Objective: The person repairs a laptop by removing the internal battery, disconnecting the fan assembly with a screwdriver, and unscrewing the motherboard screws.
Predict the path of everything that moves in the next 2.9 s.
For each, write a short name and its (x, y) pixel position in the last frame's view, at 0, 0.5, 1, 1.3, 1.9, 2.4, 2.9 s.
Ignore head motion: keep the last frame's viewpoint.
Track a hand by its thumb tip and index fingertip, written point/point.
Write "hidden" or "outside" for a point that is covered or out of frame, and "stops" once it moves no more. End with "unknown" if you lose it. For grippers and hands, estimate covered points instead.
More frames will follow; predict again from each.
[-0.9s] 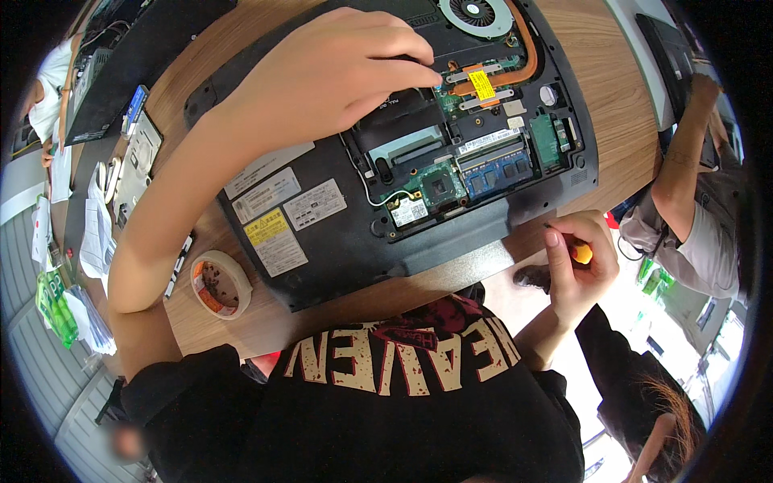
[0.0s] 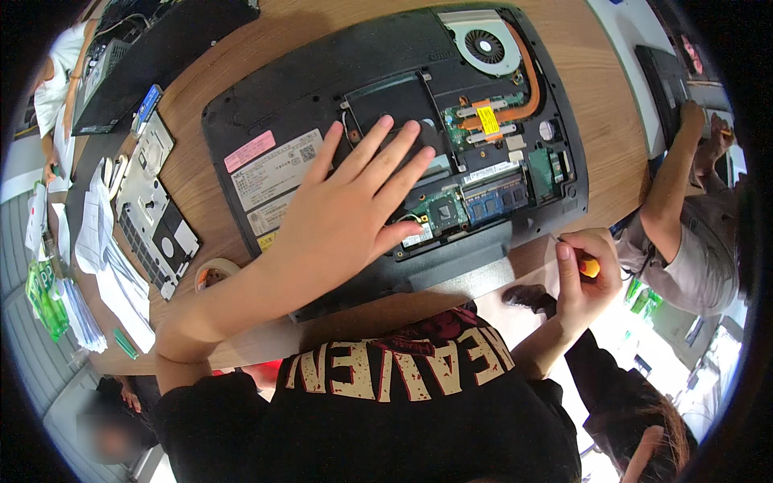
yellow and red screwdriver: (587, 264) (609, 186) (429, 104) (401, 100) (399, 100) (369, 121) (356, 79)
small black screw: (559, 240) (566, 161) (435, 121) (358, 111) (359, 110) hidden hidden
left hand: (402, 231)/(431, 153) (413, 259)/(404, 167) (419, 259)/(407, 168) (419, 262)/(408, 176) (419, 253)/(405, 181) (416, 250)/(402, 177) (409, 230)/(391, 168)
right hand: (555, 242)/(566, 239) (560, 169)/(573, 156) (395, 111)/(385, 94) (374, 111)/(366, 97) (377, 106)/(367, 95) (379, 103)/(356, 93) (367, 82)/(357, 68)

